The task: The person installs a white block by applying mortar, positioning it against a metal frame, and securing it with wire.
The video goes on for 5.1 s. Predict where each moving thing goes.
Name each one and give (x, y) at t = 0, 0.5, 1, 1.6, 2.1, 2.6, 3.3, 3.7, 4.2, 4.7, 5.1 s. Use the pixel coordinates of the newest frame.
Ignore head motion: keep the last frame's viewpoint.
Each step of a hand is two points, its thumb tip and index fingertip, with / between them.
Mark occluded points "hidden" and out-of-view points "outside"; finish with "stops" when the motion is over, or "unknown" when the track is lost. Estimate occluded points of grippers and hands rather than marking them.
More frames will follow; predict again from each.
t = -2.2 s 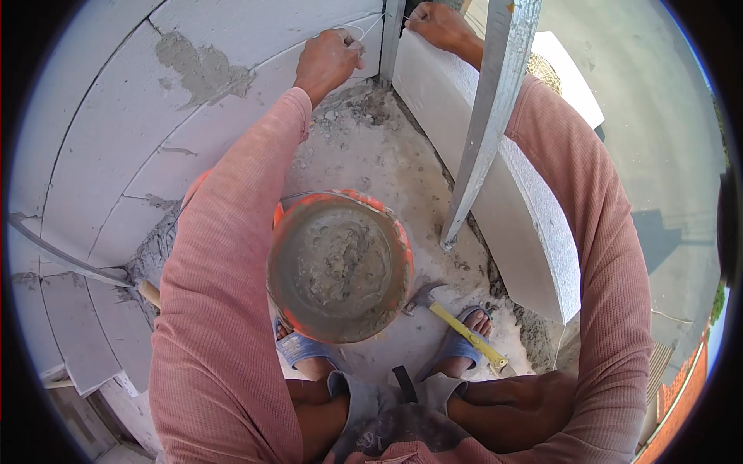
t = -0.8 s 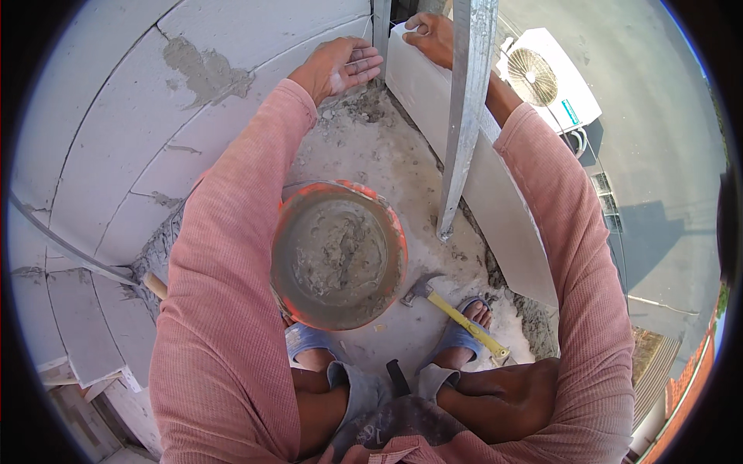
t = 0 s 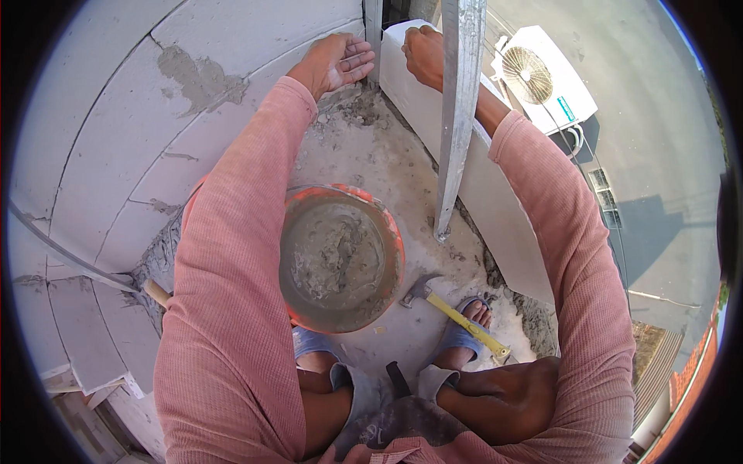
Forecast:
thin white string: (392, 44) (387, 28) (389, 52) (407, 110) (411, 97) (415, 117) (423, 175) (393, 182) (410, 190) (423, 196) (426, 202)
left hand: (349, 36)/(357, 40) (347, 36)/(351, 38) (378, 32)/(380, 35) (374, 37)/(381, 39) (372, 31)/(381, 39) (372, 38)/(371, 33) (362, 46)/(351, 32) (355, 50)/(339, 31) (357, 50)/(340, 32) (364, 49)/(345, 30) (365, 47)/(349, 29)
right hand: (394, 49)/(401, 51) (420, 35)/(432, 40) (404, 59)/(402, 53) (390, 28)/(391, 27) (400, 36)/(397, 33) (416, 26)/(411, 23) outside outside outside outside (349, 1)/outside

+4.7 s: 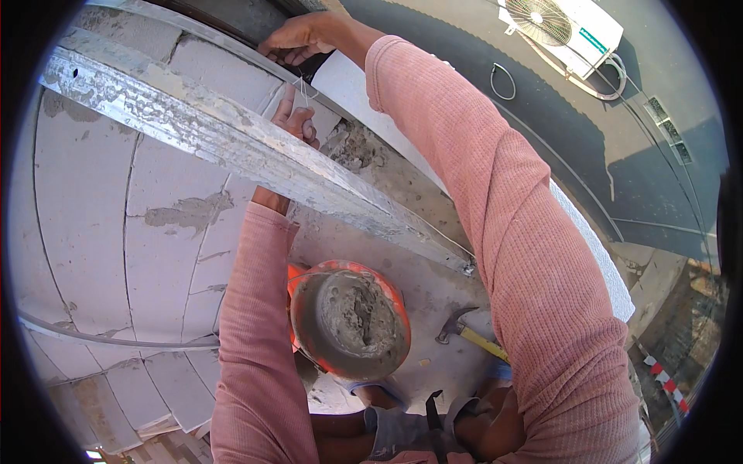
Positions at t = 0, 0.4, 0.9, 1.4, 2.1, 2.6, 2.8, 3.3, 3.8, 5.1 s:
thin white string: (439, 232) (446, 234) (476, 243) (393, 149) (422, 124) (428, 128) (422, 132) (426, 121) (490, 198) (624, 386)
left hand: (307, 108)/(289, 87) (307, 104)/(293, 84) (320, 97)/(332, 82) (349, 102)/(360, 100) (314, 88)/(314, 74) (318, 81)/(302, 67) (318, 89)/(304, 72) (316, 88)/(301, 79) (280, 131)/(292, 129) (641, 388)/(647, 372)
right hand: (253, 49)/(264, 57) (278, 55)/(271, 56) (313, 50)/(316, 44) (335, 66)/(342, 65) (329, 73)/(337, 73) (325, 73)/(338, 74) (315, 77)/(332, 79) (329, 71)/(340, 68) (362, 81)/(385, 89) (625, 328)/(624, 325)

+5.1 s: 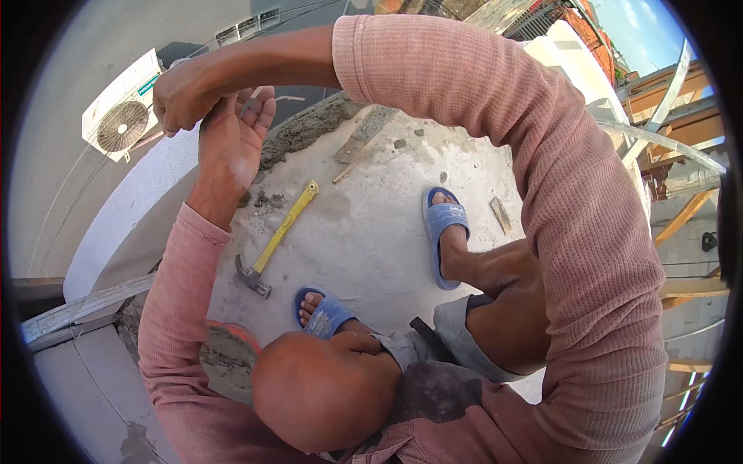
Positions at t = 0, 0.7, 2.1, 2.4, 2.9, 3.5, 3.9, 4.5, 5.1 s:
thin white string: (253, 97) (348, 67) (395, 78) (400, 74) (421, 56) (438, 38) (440, 46) (436, 51) (491, 51)
left hand: (232, 80)/(239, 76) (306, 55)/(310, 57) (352, 45)/(354, 49) (358, 49)/(362, 56) (389, 49)/(386, 58) (438, 40)/(433, 45) (439, 46)/(435, 51) (438, 33)/(434, 37) (450, 32)/(446, 34)
right hand: (165, 133)/(174, 132) (467, 117)/(467, 121) (421, 80)/(422, 75) (425, 73)/(425, 69) (441, 55)/(442, 52) (450, 49)/(451, 47) (448, 60)/(448, 56) (453, 97)/(453, 99) (527, 82)/(523, 81)

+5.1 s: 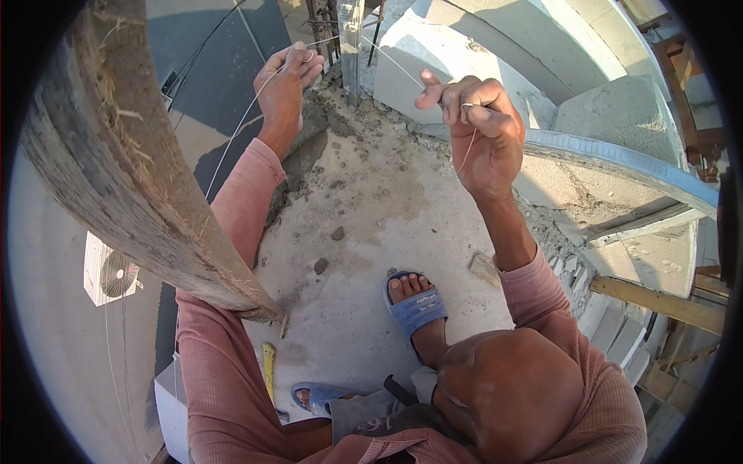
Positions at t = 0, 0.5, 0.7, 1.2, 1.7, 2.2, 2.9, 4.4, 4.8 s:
thin white string: (377, 49) (379, 61) (377, 59) (378, 56) (378, 62) (376, 67) (369, 137) (346, 51) (354, 58)
left hand: (300, 43)/(303, 45) (315, 31)/(314, 31) (315, 33)/(312, 34) (309, 31)/(309, 31) (329, 28)/(325, 25) (332, 25)/(319, 24) (357, 56)/(360, 59) (355, 144)/(359, 149) (365, 147)/(367, 154)
right hand: (472, 109)/(462, 113) (428, 88)/(428, 95) (425, 85)/(423, 93) (432, 79)/(429, 92) (430, 80)/(426, 94) (411, 138)/(422, 148) (387, 216)/(391, 227) (379, 87)/(380, 47) (371, 92)/(376, 61)

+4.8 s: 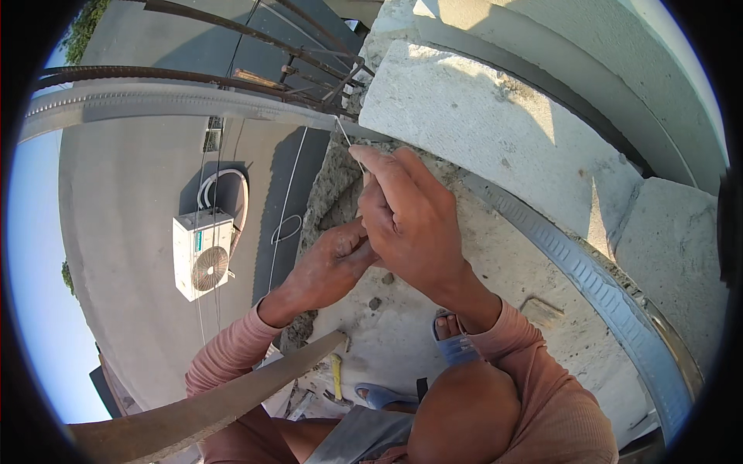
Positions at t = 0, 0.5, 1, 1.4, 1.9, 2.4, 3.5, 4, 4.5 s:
thin white string: (344, 132) (370, 198) (376, 198) (374, 197) (367, 162) (368, 139) (381, 142) (377, 173) (372, 184)
left hand: (380, 244)/(388, 240) (280, 174)/(298, 166) (292, 85)/(306, 80) (298, 86)/(292, 68) (309, 70)/(299, 74) (292, 125)/(283, 122) (355, 175)/(340, 157) (393, 243)/(383, 207) (385, 240)/(373, 225)
right hand: (369, 190)/(363, 147) (384, 148)/(373, 125) (368, 141)/(366, 120) (378, 139)/(375, 123) (427, 145)/(419, 144) (422, 156)/(413, 141) (428, 165)/(424, 145) (416, 192)/(403, 175) (395, 195)/(387, 160)

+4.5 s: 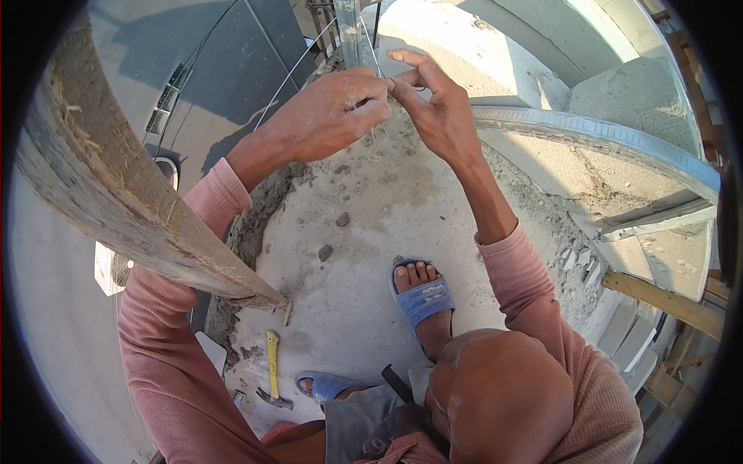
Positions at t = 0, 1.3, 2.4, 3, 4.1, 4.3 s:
thin white string: (377, 67) (361, 56) (375, 69) (359, 56) (359, 49) (361, 48)
left hand: (385, 106)/(368, 105) (365, 48)/(375, 52) (363, 39)/(362, 42) (357, 30)/(342, 32) (356, 23)/(342, 25) (358, 27)/(350, 32)
right hand: (391, 85)/(388, 61) (379, 41)/(367, 45) (385, 80)/(390, 80) (362, 17)/(360, 16) (376, 30)/(368, 12) (380, 27)/(375, 11)

